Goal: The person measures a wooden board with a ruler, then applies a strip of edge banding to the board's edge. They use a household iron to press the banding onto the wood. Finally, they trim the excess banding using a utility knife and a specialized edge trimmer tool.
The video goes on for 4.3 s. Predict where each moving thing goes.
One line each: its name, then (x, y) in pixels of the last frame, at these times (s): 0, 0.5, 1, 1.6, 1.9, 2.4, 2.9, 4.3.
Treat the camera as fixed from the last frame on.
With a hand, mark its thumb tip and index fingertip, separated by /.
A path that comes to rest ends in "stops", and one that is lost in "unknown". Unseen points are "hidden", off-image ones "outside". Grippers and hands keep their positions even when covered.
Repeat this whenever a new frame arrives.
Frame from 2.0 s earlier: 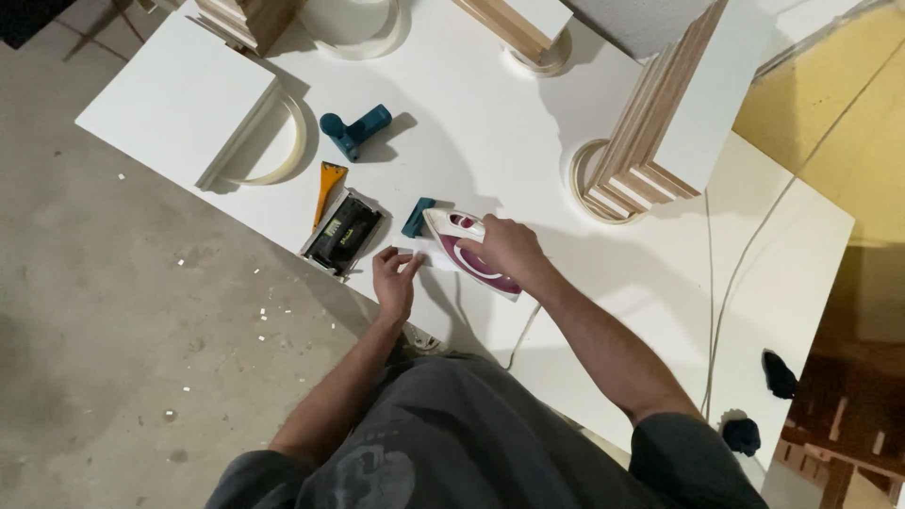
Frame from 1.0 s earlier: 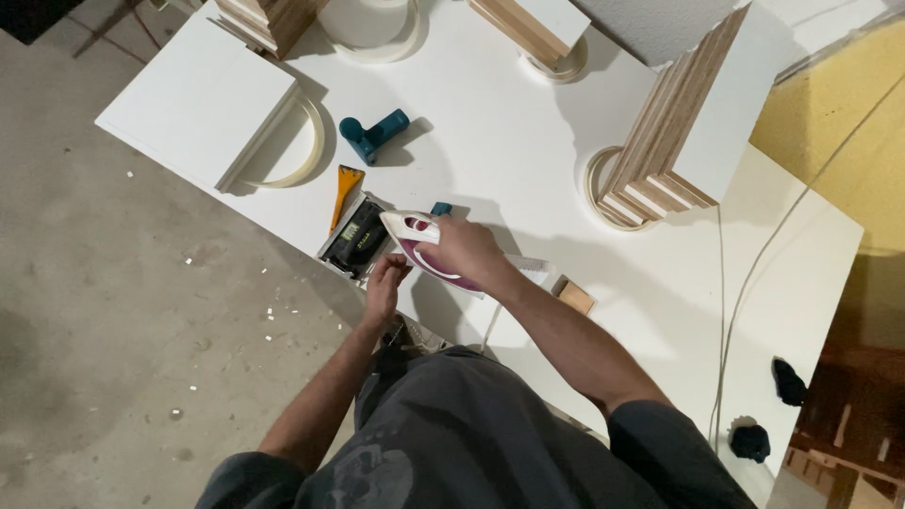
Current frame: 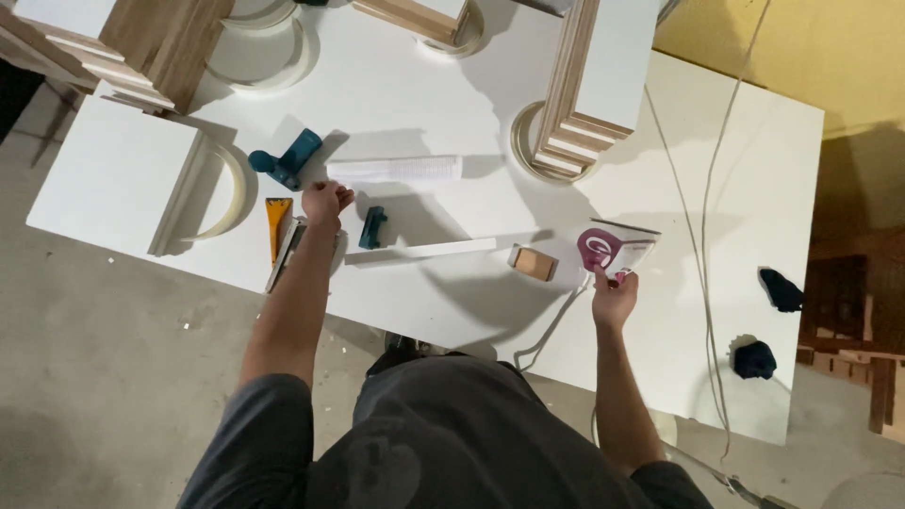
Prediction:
folded white paper strip: (396, 170) (379, 146) stops
small white laminated board: (427, 250) (417, 256) (407, 257) (357, 259) (316, 264) (353, 258) (395, 252) (326, 258)
small wooden block: (533, 263) (528, 264) (499, 241) (406, 253) (355, 258) (408, 261) (518, 252) (379, 261)
left hand: (334, 184)/(332, 187) (352, 279)/(346, 255) (376, 270)/(369, 258) stops
right hand: (597, 269)/(615, 280) (517, 289)/(535, 252) (493, 259)/(493, 227) (401, 269)/(401, 242) (349, 275)/(351, 246) (405, 274)/(403, 245) (515, 264)/(514, 238) (378, 275)/(378, 246)

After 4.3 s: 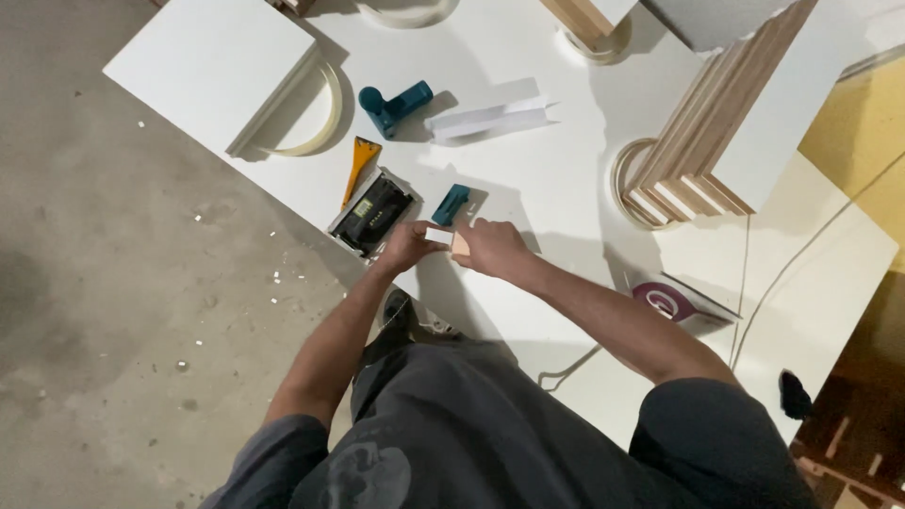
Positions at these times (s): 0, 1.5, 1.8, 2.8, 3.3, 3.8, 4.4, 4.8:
small white laminated board: (443, 236) (497, 249) (493, 250) (531, 260) (503, 252) (514, 256) (468, 243) (463, 245)
small wooden block: (461, 243) (576, 280) stops
teal end cutter with round knob: (393, 109) (389, 101) (405, 101) (518, 261) (564, 219) (576, 247) (551, 265) (553, 266)
left hand: (449, 247)/(445, 232) (394, 119)/(380, 154) (391, 104)/(382, 99) (520, 243)/(541, 259) (559, 250)/(540, 223) (573, 278)/(555, 240) (535, 272)/(538, 250) (537, 272)/(537, 251)
right hand: (455, 257)/(462, 228) (532, 270)/(542, 259) (532, 270)/(540, 258) (533, 271)/(540, 259) (529, 270)/(537, 262) (533, 272)/(538, 265) (533, 274)/(533, 275) (584, 265)/(560, 270)

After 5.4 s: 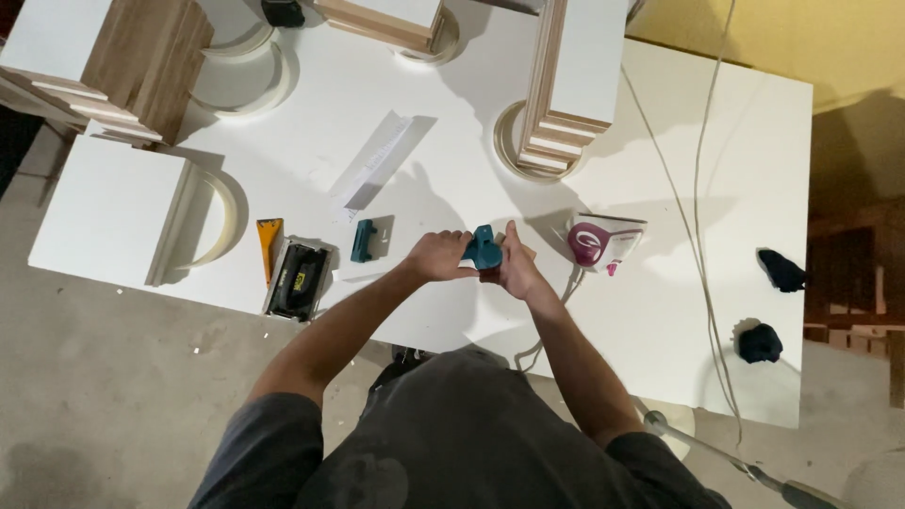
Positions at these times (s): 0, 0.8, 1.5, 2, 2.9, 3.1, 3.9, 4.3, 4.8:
small white laminated board: (396, 267) (438, 267) (402, 273) (418, 270) (419, 266) (418, 265) (420, 272) (435, 263) (410, 268)
teal end cutter with round knob: (482, 249) (258, 310) (344, 320) (338, 299) (337, 273) (337, 273) (220, 461) (204, 420) (202, 297)
left hand: (475, 272)/(465, 240) (292, 301)/(295, 290) (348, 350)/(330, 334) (327, 305)/(328, 306) (329, 259)/(335, 272) (335, 254)/(337, 270) (215, 465)/(210, 472) (221, 419)/(148, 442) (202, 305)/(154, 294)
right hand: (510, 221)/(484, 242) (389, 251)/(358, 273) (366, 338)/(363, 309) (359, 321)/(351, 264) (356, 280)/(358, 272) (359, 277)/(361, 274) (348, 302)/(332, 268) (385, 285)/(365, 264) (411, 276)/(406, 262)

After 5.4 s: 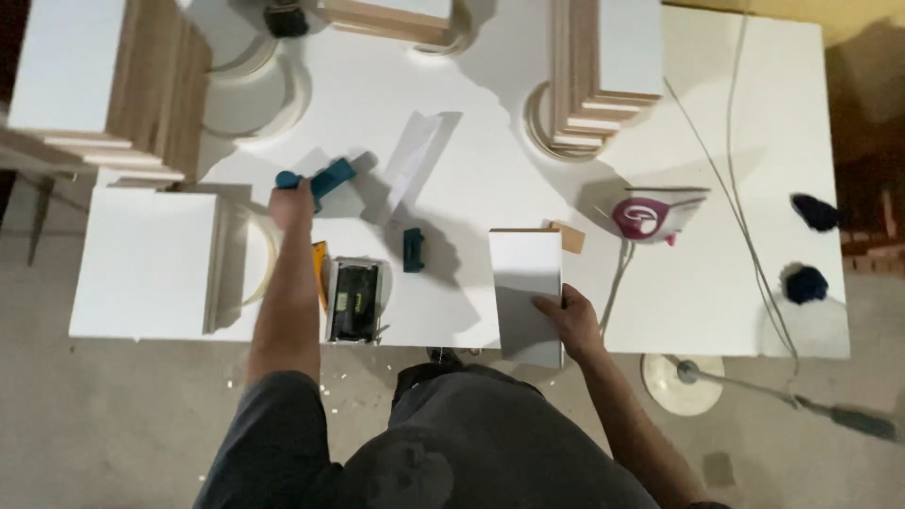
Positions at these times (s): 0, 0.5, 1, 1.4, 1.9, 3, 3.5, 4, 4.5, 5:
small white laminated board: (527, 297) (491, 324) (365, 279) (444, 288) (479, 335) (483, 336) (486, 339) (487, 341) (484, 338) (481, 335)
small teal edge trimmer: (413, 250) (413, 250) (436, 313) (455, 364) (409, 412) (417, 365) (477, 369) (600, 409) (499, 434) (457, 463)
left hand: (307, 182)/(295, 193) (440, 288)/(434, 287) (373, 274)/(353, 250) (449, 288)/(459, 251) (490, 338)/(505, 302) (492, 342)/(513, 323) stops
right hand: (528, 300)/(540, 306) (498, 325)/(499, 330) (416, 259)/(429, 247) (453, 363)/(462, 356) (426, 413)/(422, 409) (430, 363)/(422, 366) (489, 360)/(478, 367) (611, 416)/(596, 411) (485, 414)/(488, 424) (475, 468)/(457, 458)

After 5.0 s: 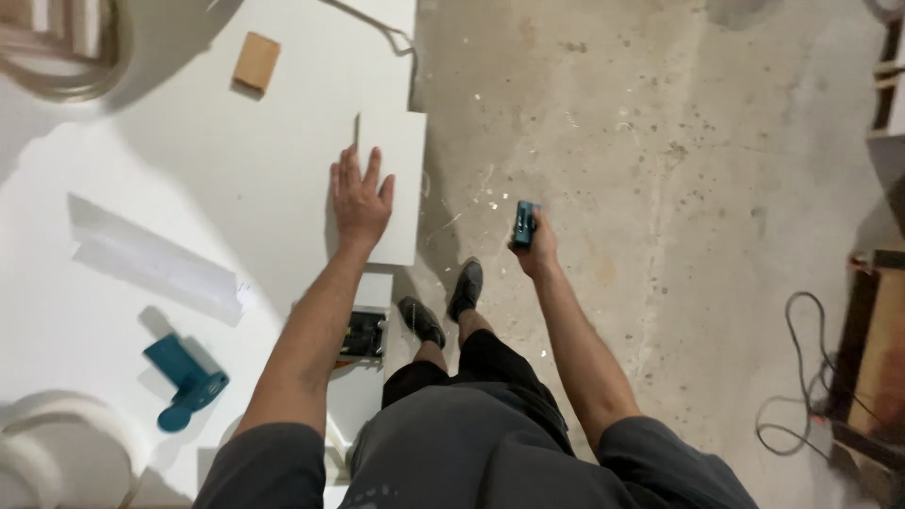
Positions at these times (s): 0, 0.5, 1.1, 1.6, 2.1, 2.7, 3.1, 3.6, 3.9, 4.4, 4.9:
small teal edge trimmer: (525, 225) (424, 253) (294, 288) stops
black hand sander: (359, 334) (359, 334) (380, 374) (452, 244) (433, 168) (435, 130) (428, 147) (426, 131) (418, 251) (421, 219) (405, 328)
left hand: (394, 176)/(378, 150) (390, 175)/(374, 148) (389, 174)/(375, 147) (392, 174)/(374, 143) (385, 174)/(374, 146) (382, 173)/(375, 146) (376, 172)/(374, 146) (372, 170)/(372, 145) stops
right hand: (532, 206)/(522, 223) (336, 297)/(340, 285) (373, 368)/(369, 348) (460, 235)/(461, 234) (435, 152)/(437, 158) (434, 116)/(440, 120) (429, 137)/(436, 143) (426, 116)/(431, 130) (419, 213)/(427, 222) (424, 201)/(428, 206) (391, 329)/(400, 319)

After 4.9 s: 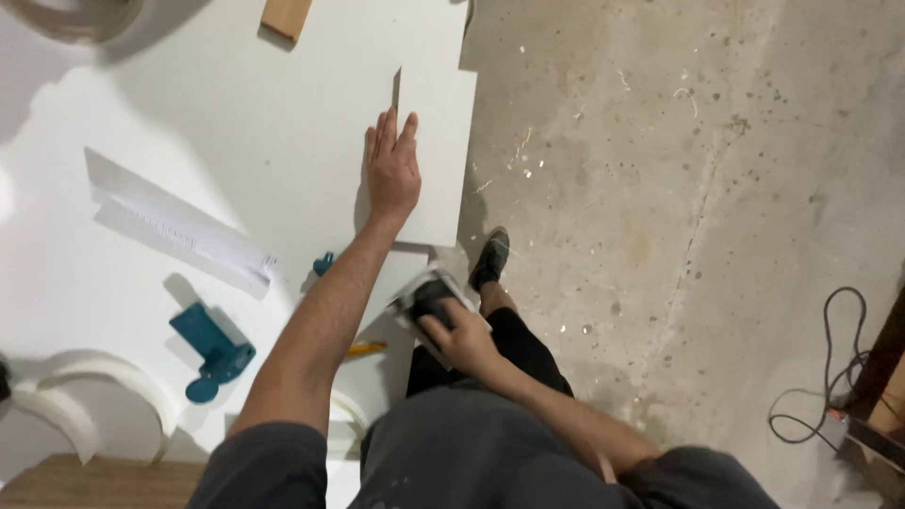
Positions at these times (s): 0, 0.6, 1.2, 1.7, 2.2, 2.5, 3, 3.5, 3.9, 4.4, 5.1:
black hand sander: (436, 311) (376, 332) stops
yellow razor scraper: (361, 349) (402, 314) (445, 278) (442, 265) (456, 175) (461, 130) (532, 79) (488, 130) (465, 280) (515, 285) (373, 250)
left hand: (407, 138)/(408, 111) (402, 140)/(406, 113) (406, 141)/(410, 116) (407, 142)/(411, 116) (410, 143)/(411, 115) (410, 143)/(411, 116) (408, 143)/(411, 116) (411, 144)/(413, 116) (415, 140)/(412, 113) (536, 272)/(530, 256) (503, 173)/(486, 157)
right hand: (423, 316)/(432, 305) (336, 373)/(342, 392) (442, 291)/(438, 290) (440, 268)/(435, 268) (456, 177)/(449, 180) (460, 129)/(455, 132) (508, 73)/(511, 82) (458, 141)/(465, 150) (444, 291)/(456, 286) (492, 290)/(503, 285) (394, 278)/(387, 269)

